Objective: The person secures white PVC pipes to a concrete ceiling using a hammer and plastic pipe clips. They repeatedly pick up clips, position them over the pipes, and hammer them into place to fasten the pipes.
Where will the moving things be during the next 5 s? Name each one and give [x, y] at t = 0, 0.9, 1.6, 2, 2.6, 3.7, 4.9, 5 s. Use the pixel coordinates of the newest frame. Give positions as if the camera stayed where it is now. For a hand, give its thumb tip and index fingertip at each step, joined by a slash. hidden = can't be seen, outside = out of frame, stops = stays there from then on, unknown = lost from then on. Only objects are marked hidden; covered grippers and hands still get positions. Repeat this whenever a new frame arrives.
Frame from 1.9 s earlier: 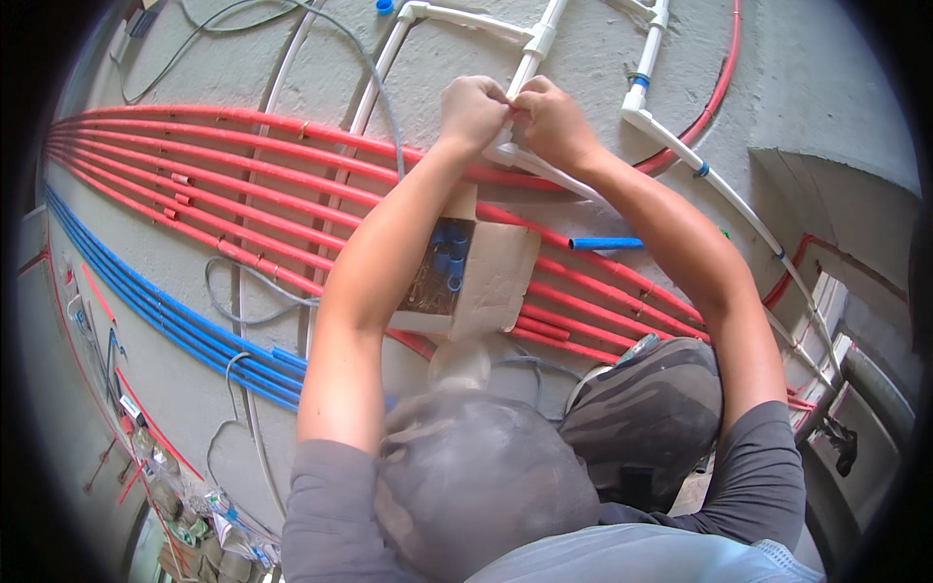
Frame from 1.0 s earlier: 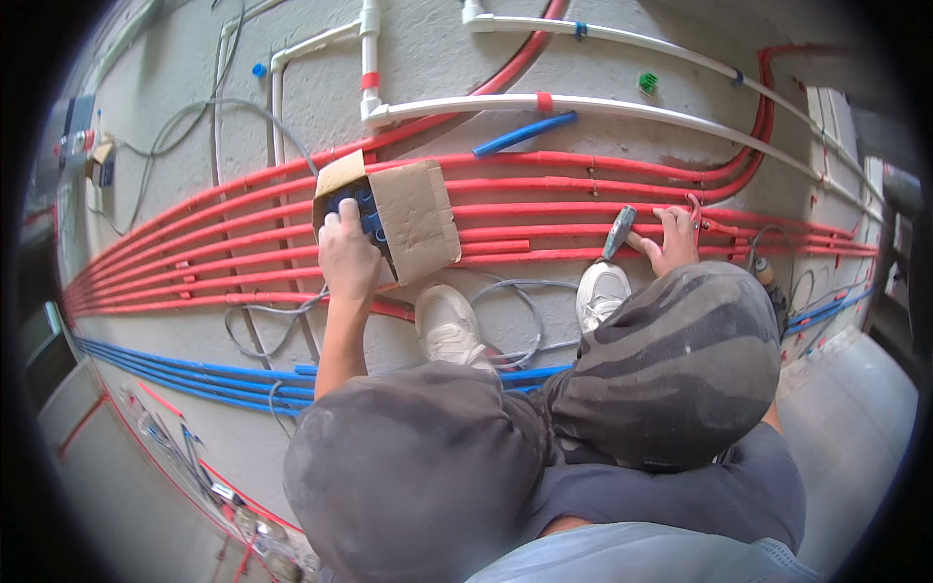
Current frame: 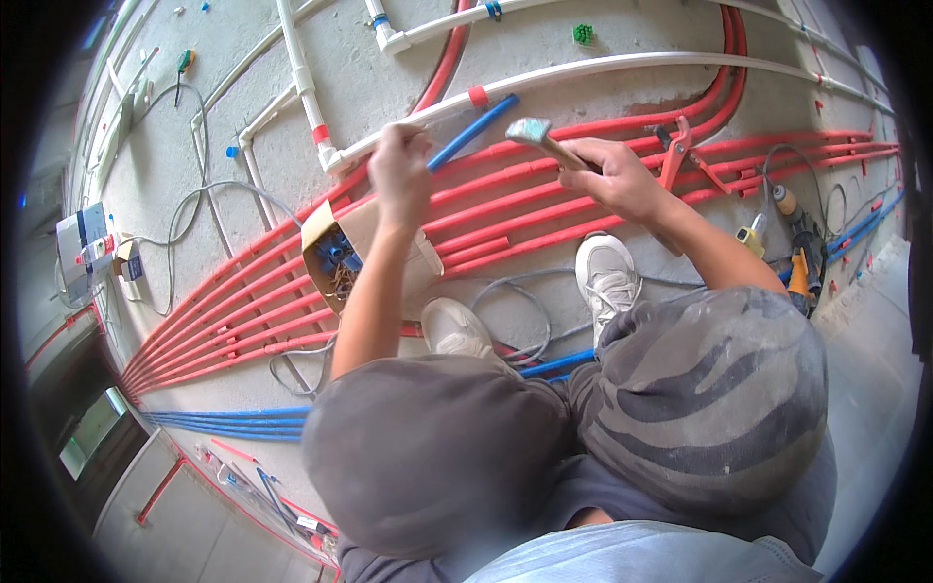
wooden-handled hammer: [569, 157] [611, 167] [594, 157] [573, 141] [532, 121] [537, 118] [374, 120] [376, 116]
left hand: [418, 135]/[419, 135] [473, 110]/[470, 105] [475, 111]/[471, 106] [486, 106]/[481, 96] [486, 105]/[466, 75] [474, 102]/[467, 79] [322, 283]/[320, 274] [312, 269]/[308, 259]
right hand: [564, 181]/[554, 163] [601, 175]/[604, 184] [597, 195]/[588, 173] [602, 199]/[600, 174] [575, 172]/[574, 147] [576, 169]/[577, 144] [458, 125]/[476, 119] [451, 125]/[467, 123]

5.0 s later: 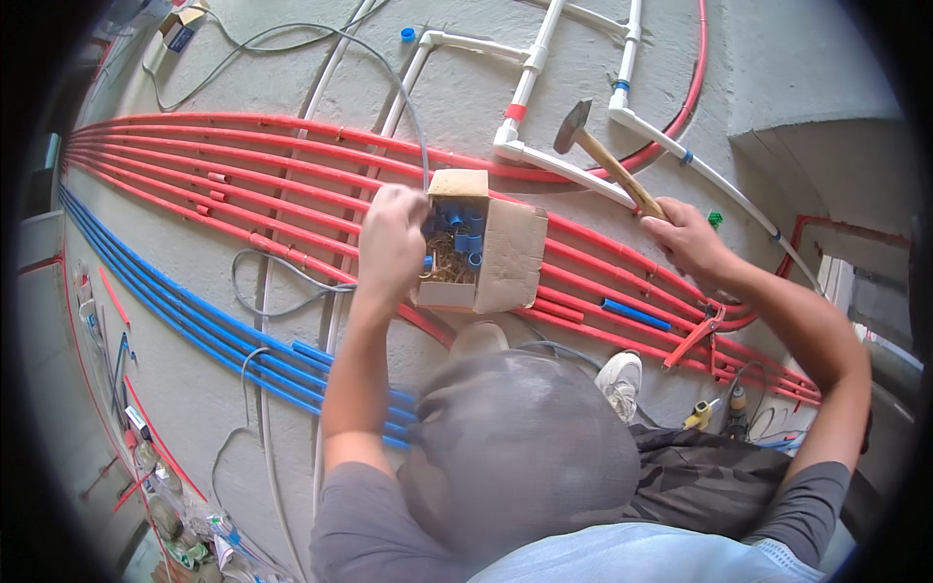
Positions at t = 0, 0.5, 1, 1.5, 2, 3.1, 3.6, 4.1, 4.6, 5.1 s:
wooden-handled hammer: [609, 163] [579, 168] [576, 171] [576, 162] [578, 155] [595, 119] [575, 121] [557, 102] [550, 130] [540, 124]
left hand: [424, 212]/[424, 199] [496, 103]/[500, 97] [505, 106]/[510, 99] [503, 105]/[509, 99] [508, 110]/[512, 103] [519, 115]/[525, 112] [519, 117]/[507, 114] [521, 143]/[494, 150] [522, 138]/[498, 144] [522, 140]/[495, 143]
right hand: [647, 222]/[650, 228] [578, 213]/[574, 213] [572, 211]/[568, 212] [574, 205]/[570, 205] [576, 206]/[579, 194] [592, 179]/[595, 170] [583, 174]/[587, 167] [575, 164]/[583, 150] [574, 168]/[585, 163] [566, 174]/[576, 173]

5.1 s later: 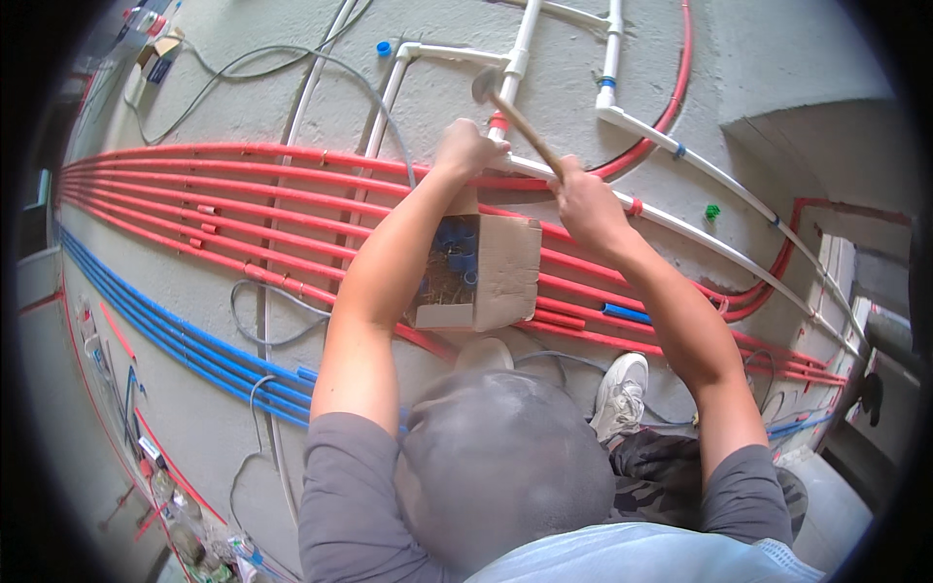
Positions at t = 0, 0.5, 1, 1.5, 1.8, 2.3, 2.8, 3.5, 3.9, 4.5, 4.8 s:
wooden-handled hammer: [525, 131] [678, 267] [703, 390] [698, 352] [713, 337] [718, 322] [704, 369] [688, 394] stops
red plastic pipe clip: hidden hidden hidden hidden hidden hidden [816, 354] [802, 333] [814, 313] [834, 272] [829, 335]
red plastic pipe clip: hidden hidden hidden hidden hidden hidden [819, 232] [819, 232] [819, 232] [830, 261] [820, 322]
left hand: [508, 148]/[482, 154] [437, 277]/[431, 266] [403, 268]/[408, 252] [373, 259]/[371, 248] [400, 253]/[397, 244] [486, 203]/[483, 200] [740, 259]/[740, 254] [748, 327]/[757, 318] [747, 328]/[755, 316] [750, 332]/[758, 319] [770, 321]/[770, 318]
right hand: [555, 181]/[565, 179] [717, 322]/[727, 313] [708, 432]/[713, 430] [697, 400]/[698, 392] [710, 377]/[720, 368] [719, 366]/[726, 353] [696, 401]/[708, 389] [792, 326]/[794, 330] [811, 281]/[811, 282] [818, 264]/[821, 260] [806, 323]/[809, 314]

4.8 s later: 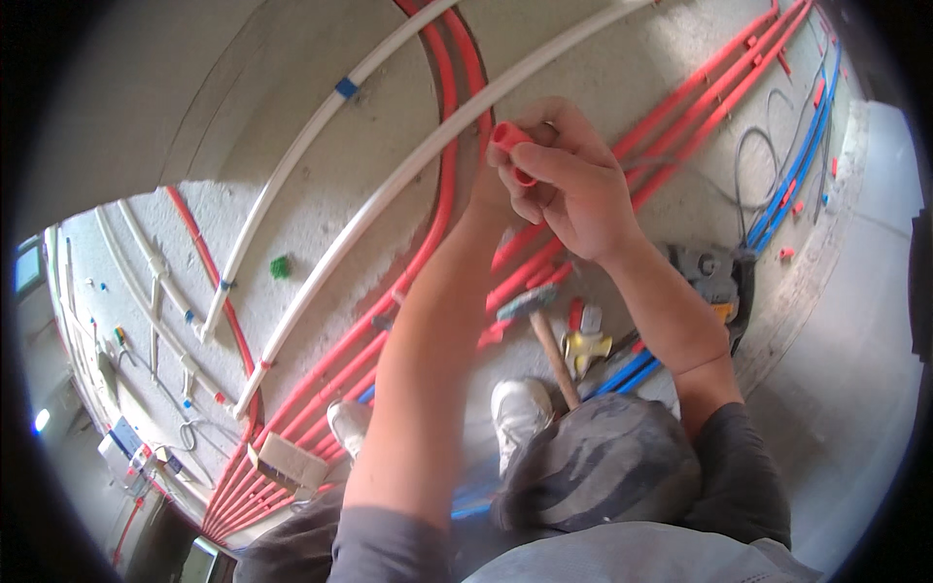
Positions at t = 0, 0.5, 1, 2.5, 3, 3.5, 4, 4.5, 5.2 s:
red pipe cutter: [499, 329] [499, 329] [499, 329] [458, 331] [502, 327] [548, 295] [529, 318] [519, 324] [509, 323]
red plastic pipe clip: [523, 175] [430, 372] [341, 368] [381, 402] [350, 400] hidden hidden hidden hidden
red plastic pipe clip: [509, 138] [467, 331] hidden hidden hidden hidden [475, 336] [469, 353] [488, 352]
left hand: [549, 151]/[556, 135] [408, 293]/[415, 286] [338, 310]/[333, 319] [397, 331]/[399, 308] [348, 315]/[351, 298] [515, 341]/[517, 324] [463, 324]/[475, 297] [467, 337]/[478, 313] [474, 339]/[487, 316]
right hand: [520, 156]/[512, 122] [464, 331]/[469, 312] [466, 393]/[465, 351] [466, 400]/[451, 350] [498, 379]/[509, 365] [539, 347]/[550, 335] [542, 387]/[523, 335] [535, 394]/[517, 333] [510, 380]/[512, 333]

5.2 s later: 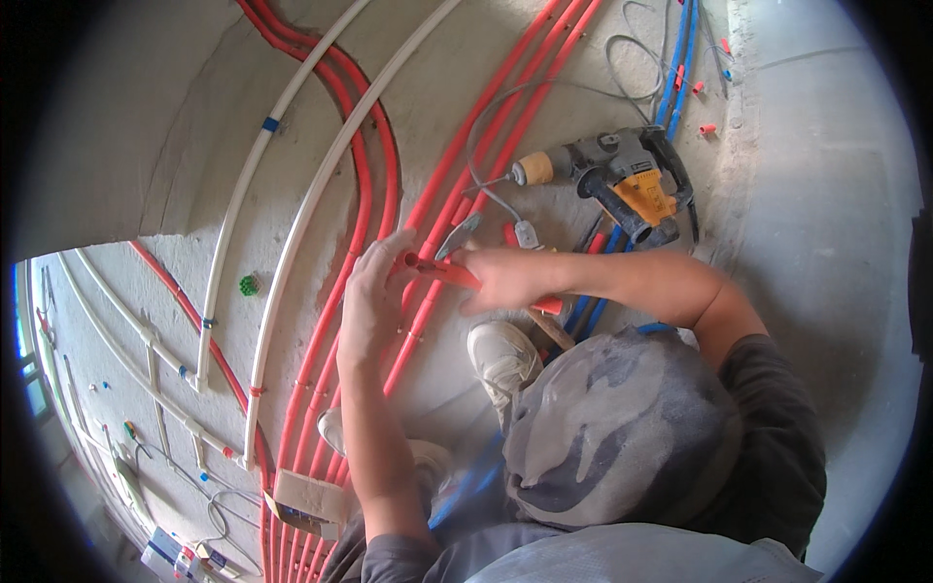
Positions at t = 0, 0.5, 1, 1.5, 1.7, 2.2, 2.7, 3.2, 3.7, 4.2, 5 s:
red pipe cutter: [455, 274] [449, 308] [458, 312] stops
red plastic pipe clip: hidden [320, 249] [396, 255] [412, 260] [404, 254] [328, 166] [331, 168] [336, 165] [318, 178] [327, 168] [327, 168]
red plastic pipe clip: [410, 261] hidden hidden hidden hidden hidden hidden hidden hidden [372, 218] [414, 151]
left hand: [407, 272]/[409, 243] [309, 253]/[305, 248] [371, 247]/[378, 256] [425, 282]/[382, 273] [414, 265]/[373, 252] [328, 190]/[314, 176] [333, 176]/[323, 165] [339, 173]/[327, 169] [330, 189]/[316, 185] [381, 218]/[369, 205] [421, 154]/[411, 143]
right hand: [464, 312]/[454, 274] [437, 322]/[428, 258] [418, 247]/[405, 237] [420, 234]/[428, 245] [409, 229]/[405, 243] [338, 157]/[335, 151] [338, 161]/[328, 154] [348, 159]/[332, 153] [365, 200]/[341, 182] [459, 317]/[435, 290] [471, 243]/[469, 216]

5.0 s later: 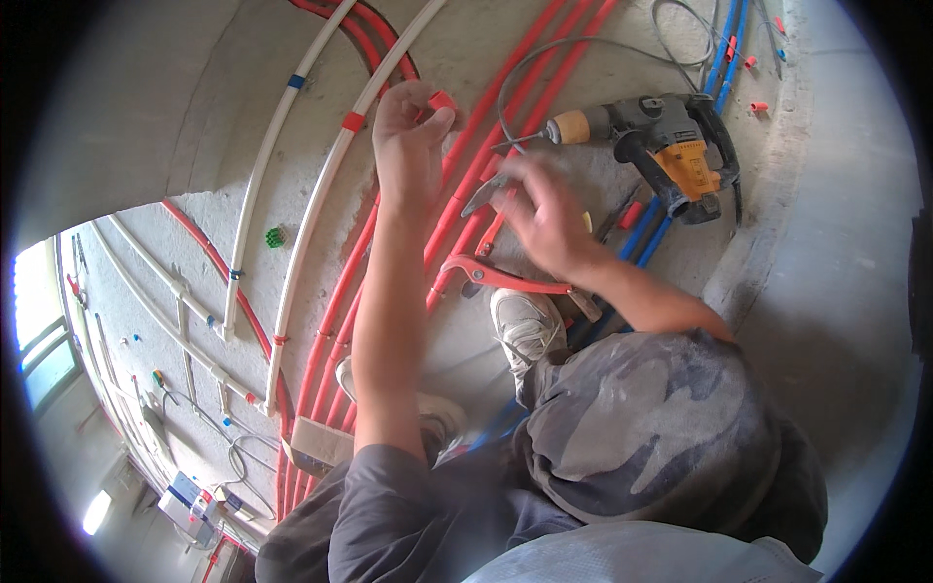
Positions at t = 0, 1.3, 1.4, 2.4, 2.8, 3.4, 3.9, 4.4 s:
wooden-handled hammer: [503, 204] [503, 204] [503, 204] [503, 204] [503, 204] [477, 160] [507, 168] [492, 168]
red plastic pipe clip: [440, 103] [485, 132] [480, 134] hidden hidden hidden hidden hidden
small metal nail: hidden hidden hidden hidden hidden [291, 203] [353, 115] [359, 117]
left hand: [448, 106]/[437, 96] [486, 150]/[473, 137] [467, 151]/[456, 142] [321, 452]/[321, 459] [312, 471]/[309, 469] [281, 220]/[280, 209] [353, 118]/[352, 113] [355, 120]/[357, 115]
right hand: [499, 200]/[497, 172] [496, 140]/[489, 136] [486, 143]/[479, 137] [459, 254]/[433, 209] [452, 286]/[448, 249] [476, 206]/[467, 181] [512, 213]/[512, 205] [498, 211]/[497, 198]

